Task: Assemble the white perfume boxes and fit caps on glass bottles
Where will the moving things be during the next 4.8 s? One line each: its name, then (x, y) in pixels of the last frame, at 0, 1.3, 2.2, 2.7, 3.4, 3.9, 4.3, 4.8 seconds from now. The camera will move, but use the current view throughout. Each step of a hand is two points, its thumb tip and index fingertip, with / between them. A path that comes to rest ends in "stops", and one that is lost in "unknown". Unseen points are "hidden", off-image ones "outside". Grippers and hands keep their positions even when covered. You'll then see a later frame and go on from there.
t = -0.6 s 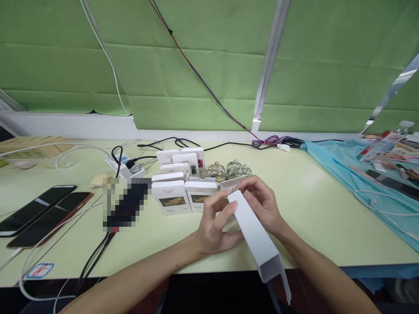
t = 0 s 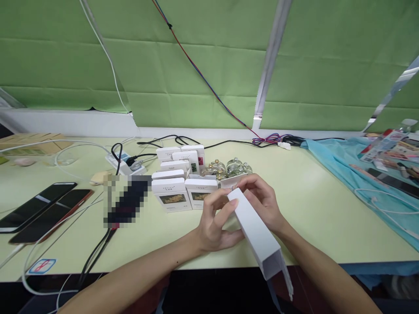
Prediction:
plain white cardboard liner: (257, 234) (247, 217) (252, 215) (252, 215) (252, 212) (257, 211) stops
white printed perfume box: (230, 183) (225, 206) (223, 208) (223, 207) (226, 207) (232, 183) stops
left hand: (250, 221)/(240, 202) (251, 229)/(228, 187) (249, 225)/(231, 185) (249, 224)/(231, 184) (245, 219)/(233, 185) (247, 219)/(230, 188) stops
right hand: (245, 193)/(239, 189) (252, 281)/(235, 182) (238, 247)/(241, 179) (235, 248)/(241, 179) (267, 240)/(260, 179) (273, 213)/(263, 183) (272, 211)/(261, 185) (275, 213)/(261, 187)

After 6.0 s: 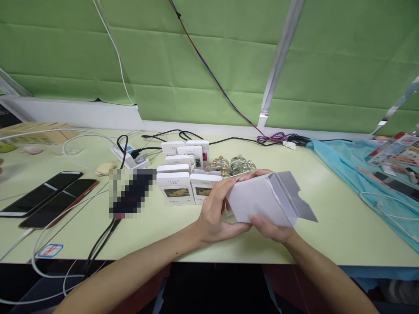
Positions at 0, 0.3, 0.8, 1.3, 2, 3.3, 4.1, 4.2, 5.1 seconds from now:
plain white cardboard liner: (266, 200) (270, 188) (270, 184) (269, 186) (270, 189) hidden (274, 165) stops
white printed perfume box: (228, 207) (233, 209) (238, 207) (237, 207) (234, 209) (231, 209) (240, 199) stops
left hand: (252, 218)/(237, 182) (255, 221)/(238, 183) (256, 222)/(244, 195) (256, 220)/(243, 196) (254, 217)/(239, 196) (254, 226)/(235, 194) (236, 198)/(237, 189) (236, 196)/(239, 188) (237, 195)/(233, 210)
right hand: (248, 218)/(255, 180) (271, 196)/(265, 164) (288, 175)/(262, 157) (284, 181)/(260, 157) (273, 203)/(267, 160) unknown

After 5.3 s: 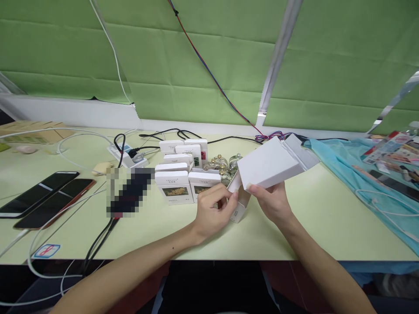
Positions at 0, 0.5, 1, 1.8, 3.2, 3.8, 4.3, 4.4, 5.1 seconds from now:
plain white cardboard liner: (272, 162) (280, 157) (280, 157) (269, 157) (251, 167) (251, 166) (251, 168) stops
white printed perfume box: (239, 200) (241, 192) (242, 191) (239, 189) (238, 192) (238, 193) stops
left hand: (238, 193)/(232, 208) (238, 202)/(241, 202) (240, 202)/(243, 186) (241, 200)/(240, 184) (244, 203)/(242, 187) stops
right hand: (247, 185)/(251, 173) (258, 172)/(259, 163) (262, 166)/(263, 159) (244, 180)/(255, 160) (237, 189)/(248, 159) (237, 189)/(249, 161) (237, 189)/(250, 162) (237, 190)/(250, 162) (243, 184)/(247, 166)

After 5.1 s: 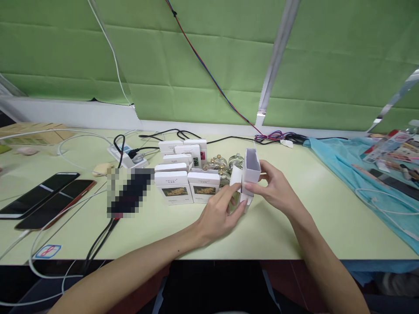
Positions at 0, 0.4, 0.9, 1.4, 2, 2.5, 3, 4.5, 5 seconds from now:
left hand: (244, 203)/(243, 186) (244, 203)/(244, 187) (244, 203)/(243, 186) (244, 203)/(243, 187) (245, 202)/(244, 185) (245, 203)/(245, 186) (245, 204)/(245, 187) (245, 203)/(244, 188) (245, 203)/(243, 176)
right hand: (242, 184)/(246, 166) (245, 182)/(248, 160) (243, 185)/(249, 161) (241, 186)/(249, 153) (244, 180)/(251, 148) (244, 181)/(250, 148) (244, 184)/(250, 158) (243, 187)/(254, 162) (242, 188)/(252, 163)

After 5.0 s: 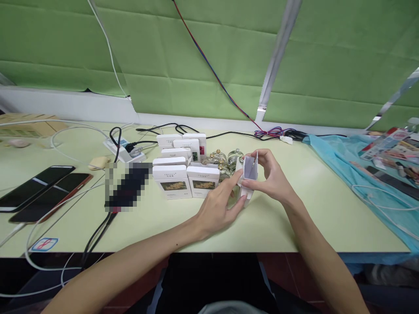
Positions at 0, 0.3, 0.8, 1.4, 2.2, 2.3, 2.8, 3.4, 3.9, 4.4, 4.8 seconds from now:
left hand: (244, 198)/(243, 171) (244, 197)/(247, 175) (245, 198)/(246, 176) (245, 198)/(247, 178) (245, 198)/(247, 181) (245, 198)/(246, 181) (245, 198)/(247, 182) (246, 198)/(247, 184) stops
right hand: (241, 183)/(252, 158) (240, 184)/(252, 160) (243, 184)/(251, 160) (245, 183)/(252, 161) (245, 186)/(248, 163) (245, 186)/(247, 161) (247, 186)/(249, 160) (247, 189)/(249, 163) (247, 189)/(249, 164) (249, 188)/(247, 158) (251, 187)/(248, 164)

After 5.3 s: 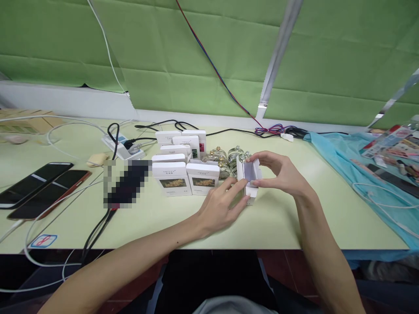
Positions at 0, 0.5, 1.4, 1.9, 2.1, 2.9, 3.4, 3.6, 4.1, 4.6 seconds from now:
plain white cardboard liner: (251, 174) (250, 177) (249, 184) stops
left hand: (247, 197)/(249, 184) (251, 205)/(244, 171) (254, 207)/(242, 176) (253, 209)/(242, 177) (253, 209)/(243, 178) (252, 209)/(244, 178) (251, 208)/(246, 182) (251, 208)/(247, 184) stops
right hand: (252, 184)/(250, 162) (252, 188)/(248, 165) (251, 199)/(245, 171) (252, 200)/(245, 173) (252, 200)/(246, 173) (252, 202)/(243, 174) (254, 203)/(245, 176) (255, 203)/(245, 175) (256, 203)/(245, 177) (258, 201)/(252, 181)

